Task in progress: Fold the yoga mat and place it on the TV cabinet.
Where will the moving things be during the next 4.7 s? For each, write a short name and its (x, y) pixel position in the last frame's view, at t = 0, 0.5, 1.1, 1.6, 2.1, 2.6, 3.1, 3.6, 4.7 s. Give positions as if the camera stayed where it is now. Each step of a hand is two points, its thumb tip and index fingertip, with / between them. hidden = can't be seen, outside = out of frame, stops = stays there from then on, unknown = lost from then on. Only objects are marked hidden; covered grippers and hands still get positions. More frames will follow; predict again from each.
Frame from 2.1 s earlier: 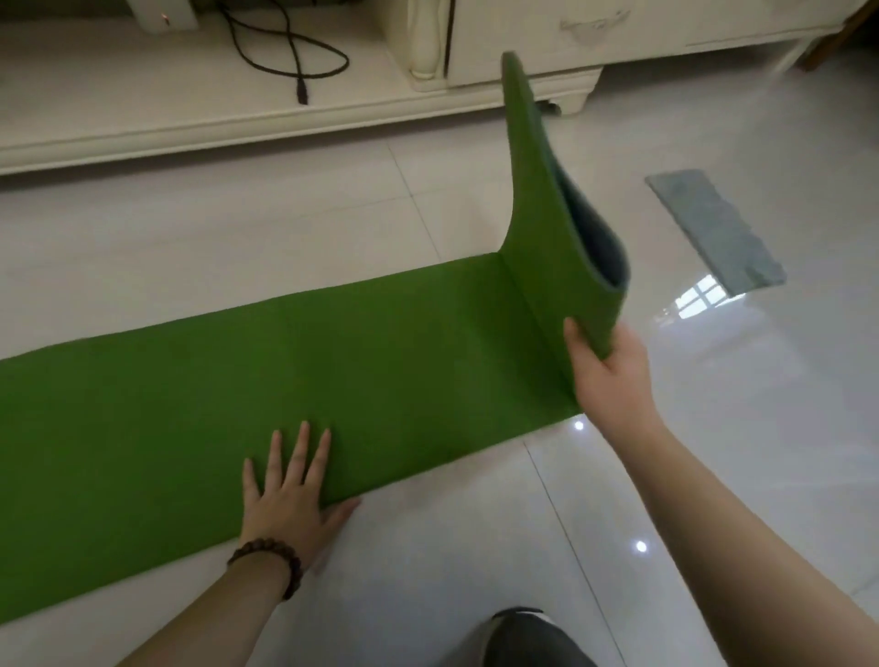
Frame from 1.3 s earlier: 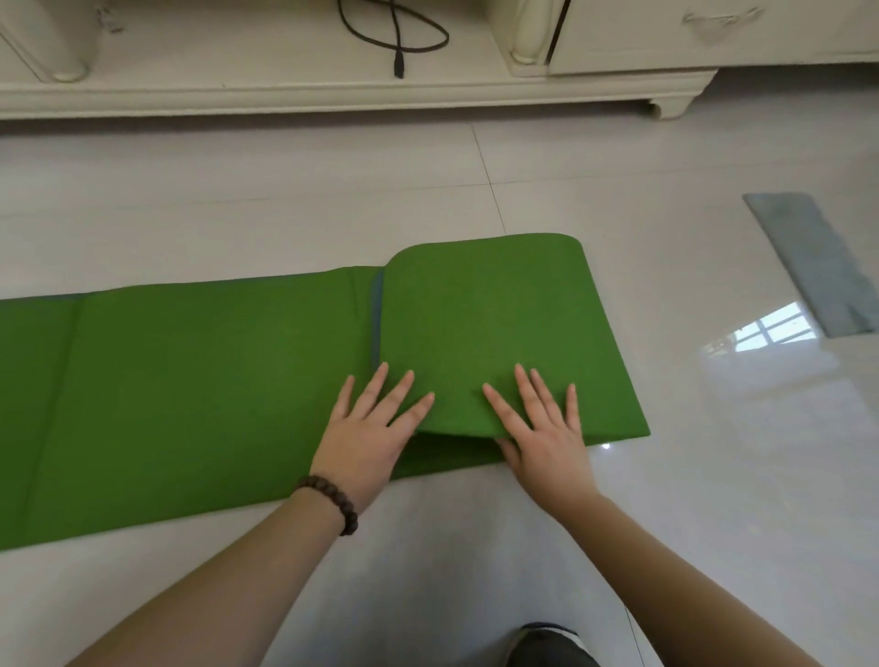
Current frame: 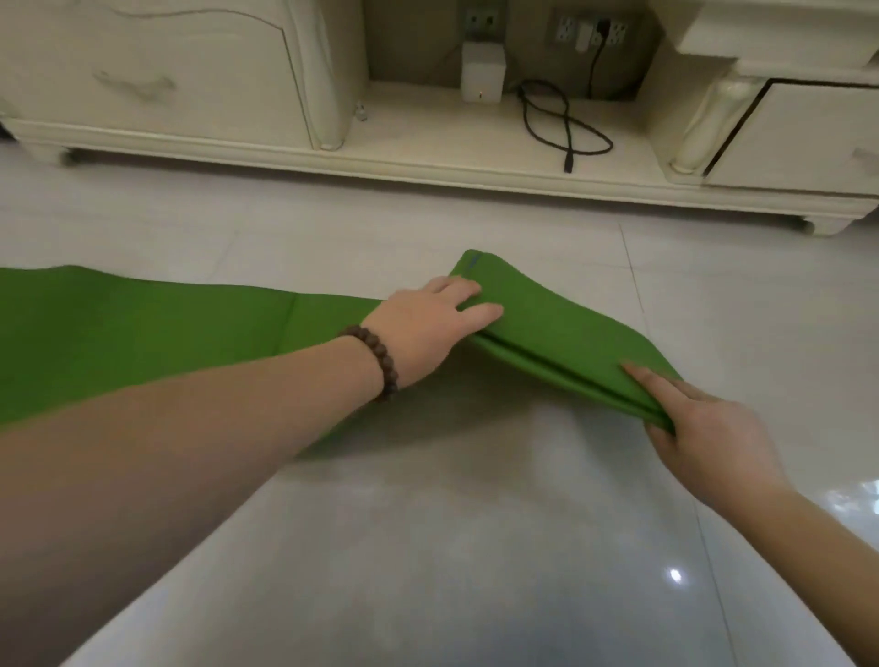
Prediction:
green yoga mat: (488, 309) (127, 311) (15, 345) (50, 352) (282, 337) (391, 366) (397, 373) (390, 363) (390, 127)
left hand: (434, 316)/(500, 291) (59, 248)/(103, 211) outside (27, 446)/(20, 377) (297, 416)/(286, 352) (377, 468)/(383, 396) (375, 470)/(382, 400) (327, 462)/(370, 386) (228, 10)/outside
right hand: (645, 437)/(623, 365) (365, 312)/(305, 249) (124, 432)/(97, 373) (205, 419)/(145, 382) (482, 386)/(416, 332) (576, 403)/(587, 388) (560, 428)/(582, 409) (482, 464)/(485, 380) (469, 154)/(464, 49)

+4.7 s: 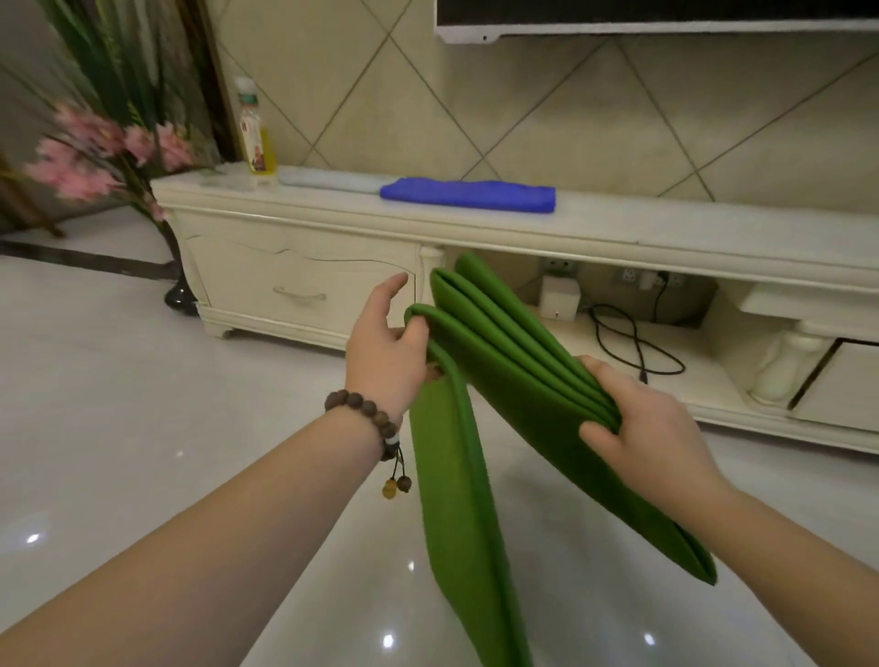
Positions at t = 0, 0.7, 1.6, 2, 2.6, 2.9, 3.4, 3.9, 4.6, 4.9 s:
green yoga mat: (515, 392) (555, 522) (550, 545) (551, 551) (556, 523) (556, 460) (545, 585) (531, 587) (546, 578) (546, 578)
left hand: (418, 316)/(411, 270) (469, 486)/(494, 383) (480, 501)/(473, 436) (491, 518)/(477, 444) (484, 479)/(475, 435) (458, 507)/(478, 458) outside/(477, 641) (482, 594)/(455, 533) (481, 601)/(450, 544) (475, 603)/(446, 549)
right hand: (575, 414)/(575, 342) (559, 446)/(512, 414) (617, 512)/(592, 416) (616, 545)/(598, 428) (612, 502)/(607, 456) (649, 548)/(629, 473) outside/(612, 653) (562, 623)/(574, 588) (448, 509)/(450, 480) (550, 487)/(558, 457)

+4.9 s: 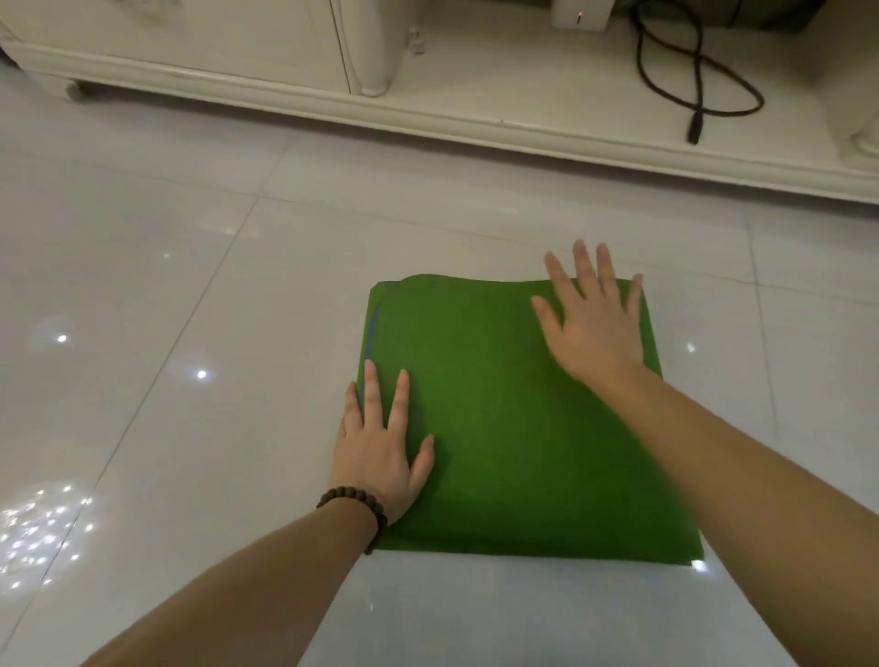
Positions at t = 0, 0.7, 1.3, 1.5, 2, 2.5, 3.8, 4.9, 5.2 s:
green yoga mat: (515, 410) (515, 410) (520, 424) (519, 429) (519, 427) (590, 495) hidden hidden hidden
left hand: (432, 433)/(400, 374) (431, 436)/(402, 375) (409, 420)/(363, 422) (404, 439)/(363, 435) (423, 422)/(356, 375) (459, 497)/(349, 409) unknown
right hand: (537, 298)/(552, 254) (595, 477)/(625, 423) (606, 474)/(643, 419) (617, 465)/(653, 417) (615, 431)/(670, 379) (740, 508)/(833, 431) unknown

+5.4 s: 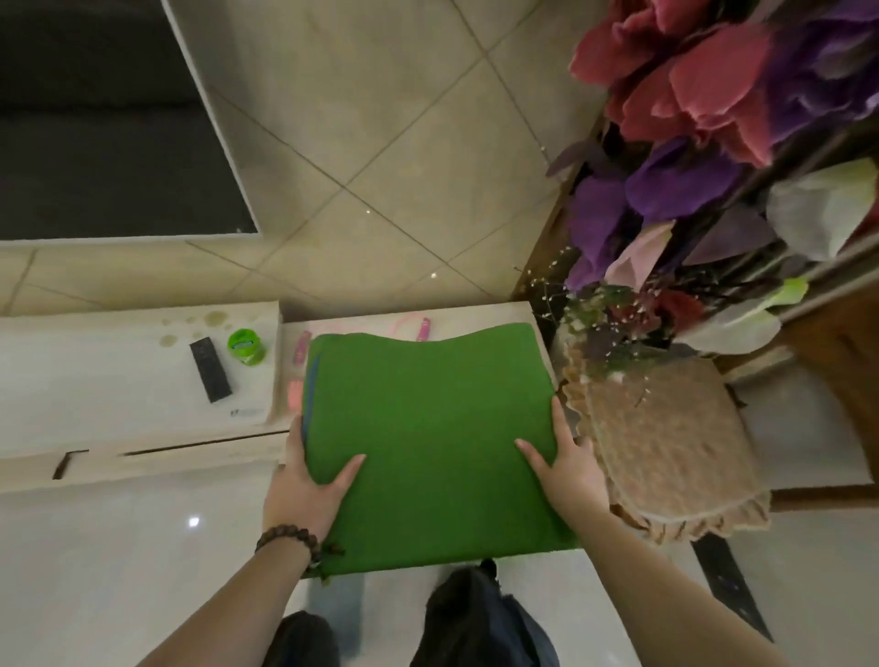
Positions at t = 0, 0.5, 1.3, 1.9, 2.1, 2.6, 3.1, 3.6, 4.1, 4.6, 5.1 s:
green yoga mat: (433, 444) (486, 422) (492, 349) (464, 357) (462, 367) (494, 351) stops
left hand: (364, 453)/(299, 409) (437, 426)/(378, 401) (437, 343)/(399, 336) (431, 340)/(422, 343) (425, 346)/(417, 351) (466, 359)/(443, 352) (467, 363)/(445, 345) (476, 374)/(463, 354) (477, 372)/(465, 353) (438, 366)/(420, 343) (364, 425)/(330, 393)
right hand: (517, 437)/(557, 393) (553, 403)/(578, 367) (523, 365)/(528, 357) (558, 359)/(530, 365) (523, 345)/(509, 360) (521, 346)/(536, 342) (531, 362)/(546, 343) (479, 374)/(479, 356) (518, 375)/(526, 359) (507, 361)/(507, 346) (512, 395)/(508, 367)

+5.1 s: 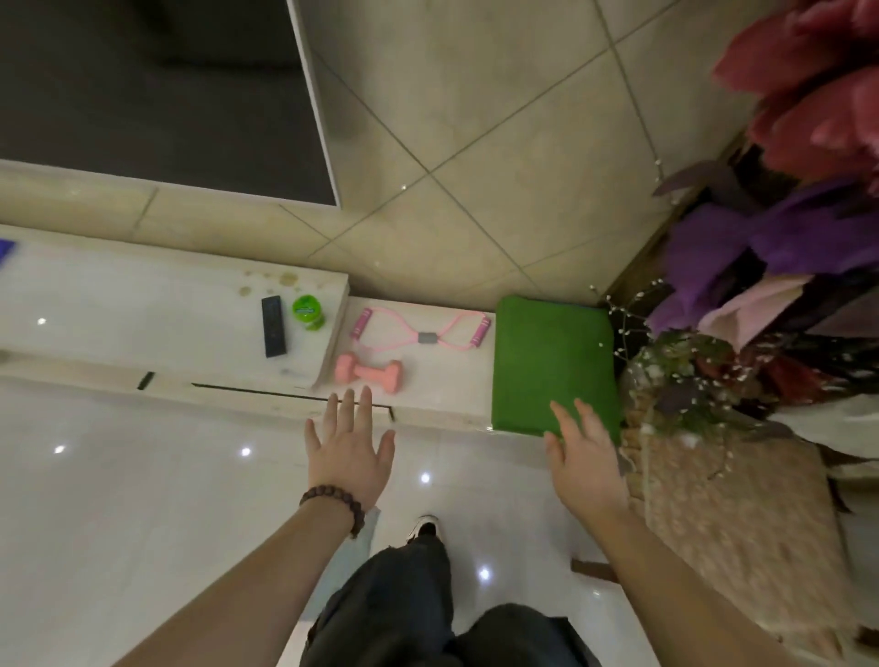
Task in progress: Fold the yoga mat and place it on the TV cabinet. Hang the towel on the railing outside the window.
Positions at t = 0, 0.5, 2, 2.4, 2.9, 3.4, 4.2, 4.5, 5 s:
small grey-blue towel: (343, 567) (343, 567) (343, 567) (354, 552) (348, 548) (332, 525) outside outside hidden
left hand: (386, 425)/(361, 383) (358, 639)/(319, 574) (191, 617)/(188, 578) (269, 581)/(263, 553) (268, 566)/(260, 540) (217, 535)/(211, 493) outside outside unknown
right hand: (551, 435)/(555, 402) (568, 651)/(571, 598) (277, 637)/(297, 605) (332, 564)/(369, 553) (333, 557)/(335, 561) (305, 542)/(308, 538) outside unknown

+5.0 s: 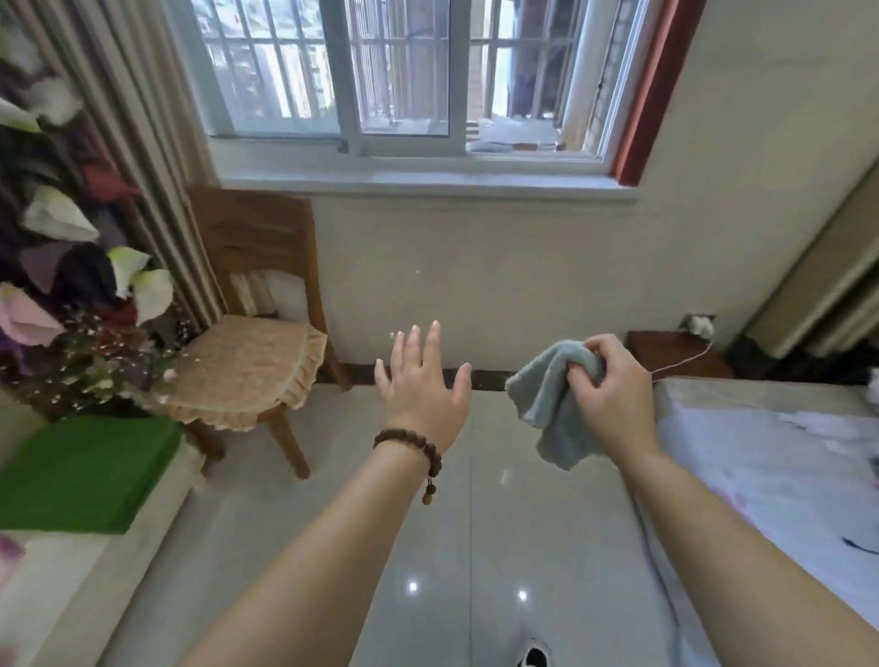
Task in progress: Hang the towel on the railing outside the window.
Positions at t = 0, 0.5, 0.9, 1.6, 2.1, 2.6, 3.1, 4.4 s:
small grey-blue towel: (556, 402) (631, 238) (597, 163) (557, 51) outside outside outside outside
left hand: (463, 360)/(432, 319) (555, 213)/(530, 184) (530, 150)/(511, 125) (521, 62)/(511, 40) outside outside outside outside
right hand: (575, 367)/(575, 359) (637, 222)/(640, 215) (603, 150)/(606, 143) (569, 39)/(568, 35) outside outside outside outside

